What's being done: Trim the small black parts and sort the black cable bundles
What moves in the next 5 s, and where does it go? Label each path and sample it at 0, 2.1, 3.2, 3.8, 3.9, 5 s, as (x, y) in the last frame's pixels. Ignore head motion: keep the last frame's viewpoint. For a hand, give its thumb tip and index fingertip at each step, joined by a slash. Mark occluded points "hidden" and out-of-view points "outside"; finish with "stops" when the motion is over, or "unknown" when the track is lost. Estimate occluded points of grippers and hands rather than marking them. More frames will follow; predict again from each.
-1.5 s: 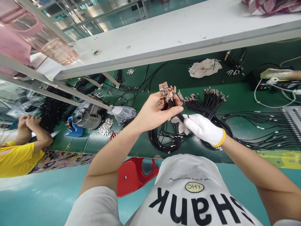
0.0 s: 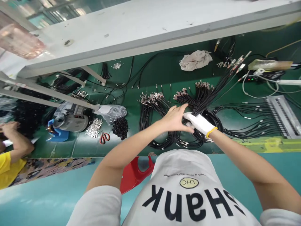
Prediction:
left hand: (194, 130)/(191, 104) (170, 142)/(166, 133) (166, 136)/(165, 136) (162, 132)/(163, 134) (162, 132)/(163, 134) (164, 137)/(163, 137)

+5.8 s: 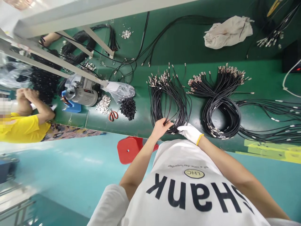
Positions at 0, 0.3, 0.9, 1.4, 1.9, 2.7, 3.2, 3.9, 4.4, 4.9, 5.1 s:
black cable bundle with metal connectors: hidden hidden hidden hidden (179, 115) (178, 115) (173, 102) (177, 110) (179, 108) (181, 116) (185, 115)
left hand: (172, 123)/(170, 124) (175, 126)/(173, 127) (175, 125)/(171, 128) (174, 124)/(170, 126) (177, 129)/(174, 127) (174, 125)/(171, 127) (167, 118)/(163, 125) (170, 141)/(166, 143) (167, 136)/(164, 139) (142, 89)/(155, 78) (150, 83)/(162, 81)
right hand: (178, 129)/(175, 122) (179, 129)/(175, 121) (178, 130)/(175, 121) (179, 129)/(176, 120) (179, 128)/(176, 119) (179, 123)/(177, 121) (188, 113)/(183, 121) (169, 108)/(166, 108) (170, 90)/(164, 88) (179, 121)/(174, 119) (183, 123)/(177, 120)

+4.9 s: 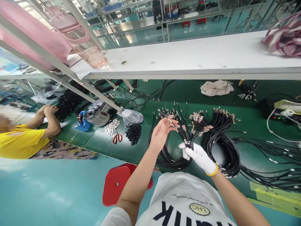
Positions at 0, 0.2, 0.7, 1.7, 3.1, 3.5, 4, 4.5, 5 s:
black cable bundle with metal connectors: (188, 144) (191, 144) (193, 145) (193, 147) (199, 144) (199, 144) (196, 142) (194, 143) (194, 145)
left hand: (166, 124)/(173, 118) (171, 122)/(178, 120) (179, 127)/(184, 126) (181, 128)/(181, 124) (176, 123)/(181, 121) (178, 121)/(182, 129) (181, 126)/(194, 128) (187, 130)/(193, 131) (188, 130)/(192, 132)
right hand: (185, 149)/(181, 147) (188, 151)/(183, 148) (191, 152)/(186, 149) (191, 154)/(185, 150) (195, 150)/(190, 146) (195, 150)/(190, 145) (192, 146)/(187, 144) (190, 149)/(186, 149) (190, 150)/(186, 151)

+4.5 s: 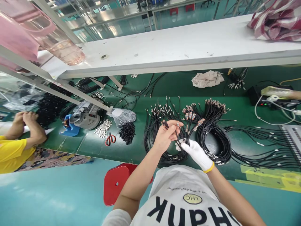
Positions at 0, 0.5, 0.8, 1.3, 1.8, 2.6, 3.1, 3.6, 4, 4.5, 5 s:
left hand: (175, 125)/(181, 126) (176, 126)/(181, 127) (174, 126)/(180, 127) (172, 125)/(176, 127) (174, 125)/(180, 126) (173, 125)/(172, 126) (180, 130)/(176, 130) (172, 123)/(174, 129) (183, 128)/(182, 129) (184, 128)/(184, 131) (176, 122)/(176, 127)
right hand: (181, 144)/(178, 144) (181, 145)/(178, 146) (181, 144)/(178, 145) (181, 145)/(178, 144) (182, 145)/(179, 145) (189, 147)/(179, 147) (187, 142)/(180, 140) stops

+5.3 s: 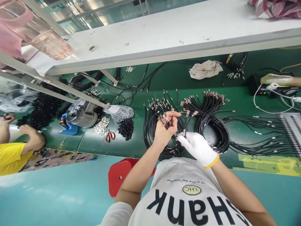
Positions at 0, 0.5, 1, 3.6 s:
left hand: (179, 124)/(180, 117) (184, 121)/(183, 123) (189, 125)/(191, 131) unknown
right hand: (180, 138)/(181, 142) (178, 140)/(187, 143) (179, 133)/(182, 132) (195, 135)/(194, 121)

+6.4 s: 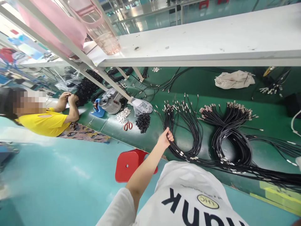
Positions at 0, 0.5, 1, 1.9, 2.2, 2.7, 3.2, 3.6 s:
black cable bundle with metal connectors: (195, 159) (203, 156) (215, 147) (222, 139) (229, 135) (236, 128) stops
left hand: (169, 128)/(169, 134) (176, 126)/(176, 129) (205, 136)/(199, 140) (209, 137)/(203, 142) (212, 141)/(206, 145) (227, 137)/(226, 133) (222, 128)/(224, 125) (216, 130)/(224, 130)

